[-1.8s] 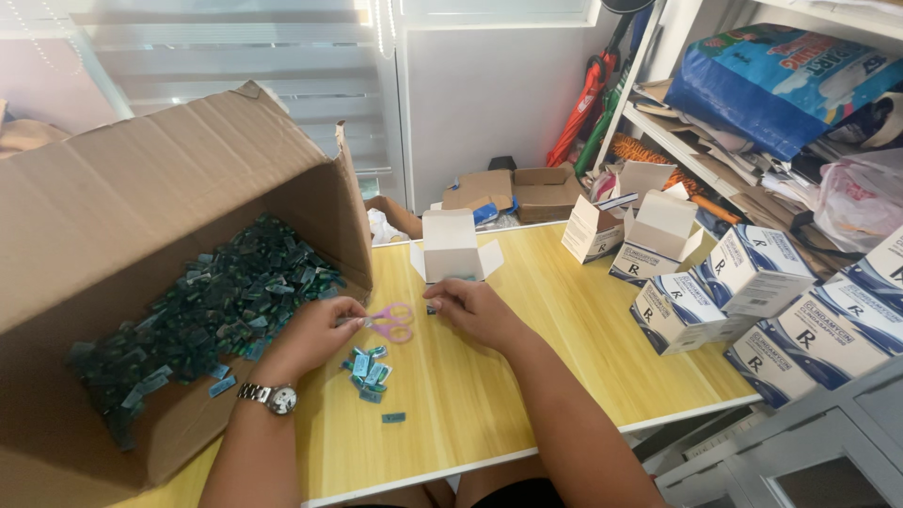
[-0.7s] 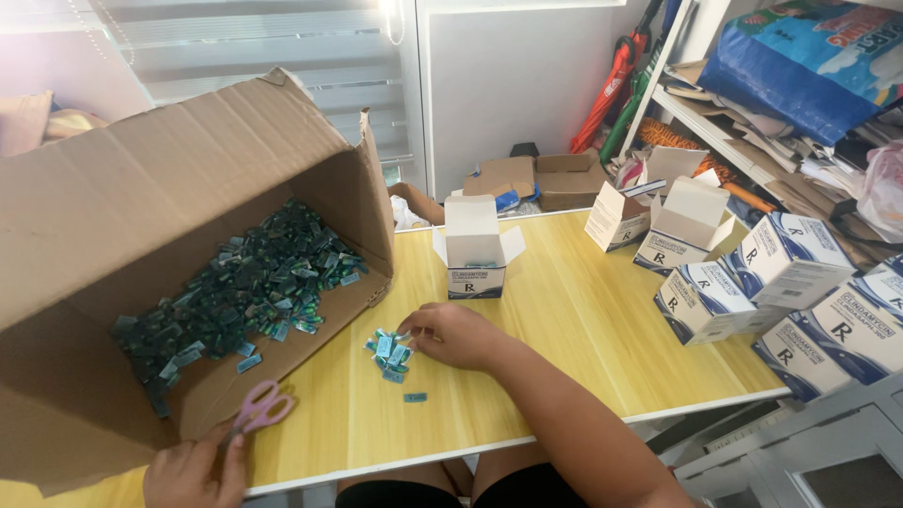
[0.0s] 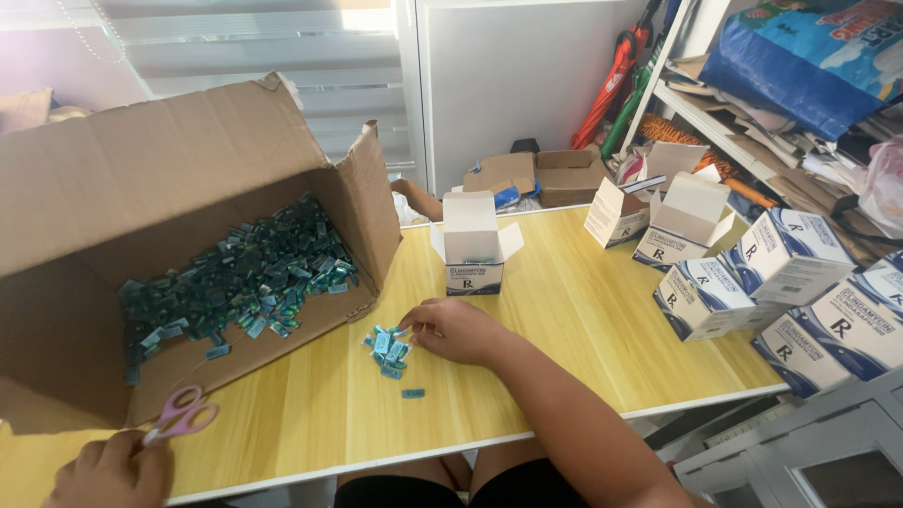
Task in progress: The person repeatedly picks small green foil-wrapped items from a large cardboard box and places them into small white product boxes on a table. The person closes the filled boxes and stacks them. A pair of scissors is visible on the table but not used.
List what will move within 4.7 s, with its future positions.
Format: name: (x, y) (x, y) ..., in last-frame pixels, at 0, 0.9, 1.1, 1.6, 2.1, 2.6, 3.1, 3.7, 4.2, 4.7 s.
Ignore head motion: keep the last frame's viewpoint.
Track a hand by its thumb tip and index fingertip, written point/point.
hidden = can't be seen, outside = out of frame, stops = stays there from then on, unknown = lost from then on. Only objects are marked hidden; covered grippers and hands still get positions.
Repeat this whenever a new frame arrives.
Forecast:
pink-handled scissors: (165, 426) (213, 410) (213, 410) (213, 410) (213, 410) (213, 410) hidden hidden hidden hidden
open white and blue medicine box: (473, 255) (473, 255) (473, 255) (482, 254) (492, 231) (511, 252) (555, 238) (559, 243) stops
small bunch of green foil capsule packets: (388, 350) (388, 350) (388, 350) (388, 350) (388, 350) (388, 350) hidden hidden (408, 339) (425, 331)
left hand: (158, 458)/(154, 438) (380, 329)/(379, 315) (443, 297)/(435, 289) (469, 289)/(457, 238) (460, 276)/(457, 258) (478, 294)/(471, 274) (495, 318)/(496, 286) (479, 332)/(485, 313) (417, 361)/(407, 310) (391, 345)/(403, 335)
right hand: (415, 341)/(404, 329) (467, 272)/(461, 267) (516, 239)/(514, 234) (494, 291)/(503, 260) (517, 254)/(541, 200) (535, 273)/(524, 226) (566, 236)/(570, 233) (577, 226)/(593, 215) (575, 232)/(588, 219) (571, 234)/(583, 218)

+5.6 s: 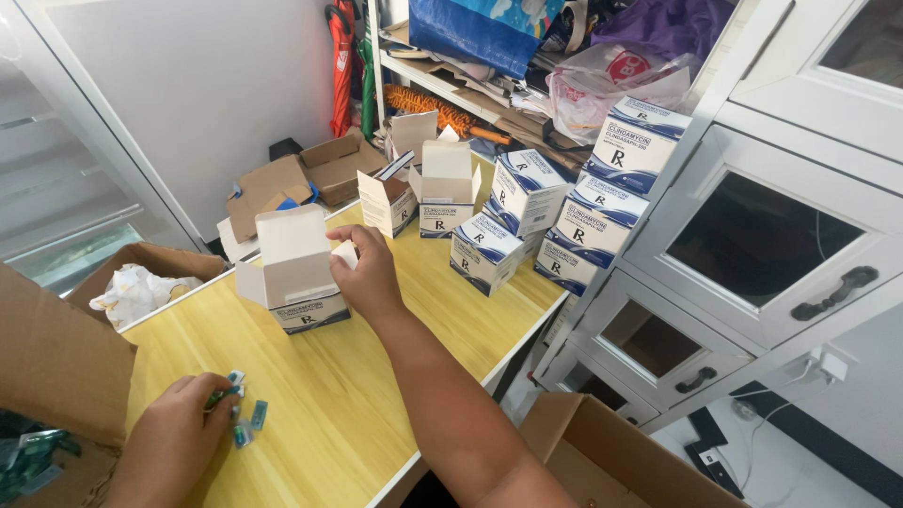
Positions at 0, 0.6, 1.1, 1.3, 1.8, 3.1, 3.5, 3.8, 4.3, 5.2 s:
open white and blue medicine box: (301, 281) (303, 279) (303, 279) (303, 279) (303, 279) (303, 279) (303, 279) (303, 279) (277, 260) (251, 287)
left hand: (238, 399)/(223, 392) (220, 406)/(221, 392) (220, 400)/(223, 389) (210, 407)/(221, 391) (197, 409)/(201, 395) (209, 448)/(181, 389) (218, 430)/(205, 390) (210, 427)/(209, 399) (212, 423)/(211, 381) (209, 401)/(214, 385)
right hand: (331, 258)/(332, 237) (218, 489)/(200, 414) outside outside outside (243, 380)/(230, 365) (234, 427)/(210, 405) (220, 395)/(202, 364) (283, 311)/(278, 314) (260, 402)/(260, 382)

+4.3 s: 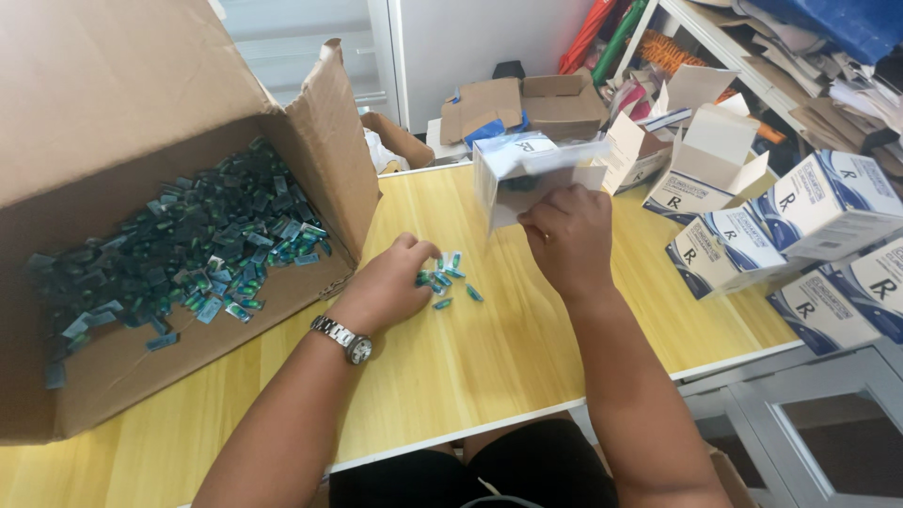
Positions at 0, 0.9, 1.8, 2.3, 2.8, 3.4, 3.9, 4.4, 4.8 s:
open white and blue medicine box: (533, 172) (513, 187) stops
small bunch of green foil capsule packets: (444, 279) (452, 280) (470, 257) (536, 231) (466, 270) (471, 258) stops
left hand: (429, 290)/(439, 256) (437, 272)/(445, 260) (460, 250)/(464, 227) (431, 274)/(442, 258) (448, 252)/(456, 233) (450, 256)/(448, 242) (424, 257)/(425, 244) (414, 292)/(415, 276) (412, 303)/(412, 291)
right hand: (527, 222)/(526, 222) (469, 292)/(473, 275) (482, 218)/(455, 242) (526, 217)/(516, 214) (481, 224)/(451, 247) (484, 218)/(455, 240) stops

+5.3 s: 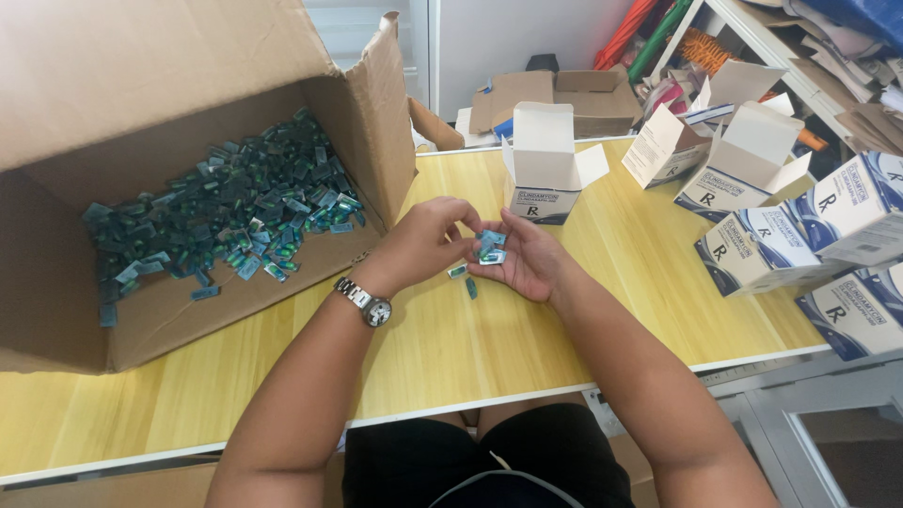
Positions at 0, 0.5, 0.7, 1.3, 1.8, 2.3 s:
left hand: (470, 244)/(469, 231) (444, 242)/(457, 233) (466, 225)/(473, 211) (462, 237)/(456, 208) (411, 242)/(416, 244) (427, 259)/(442, 252)

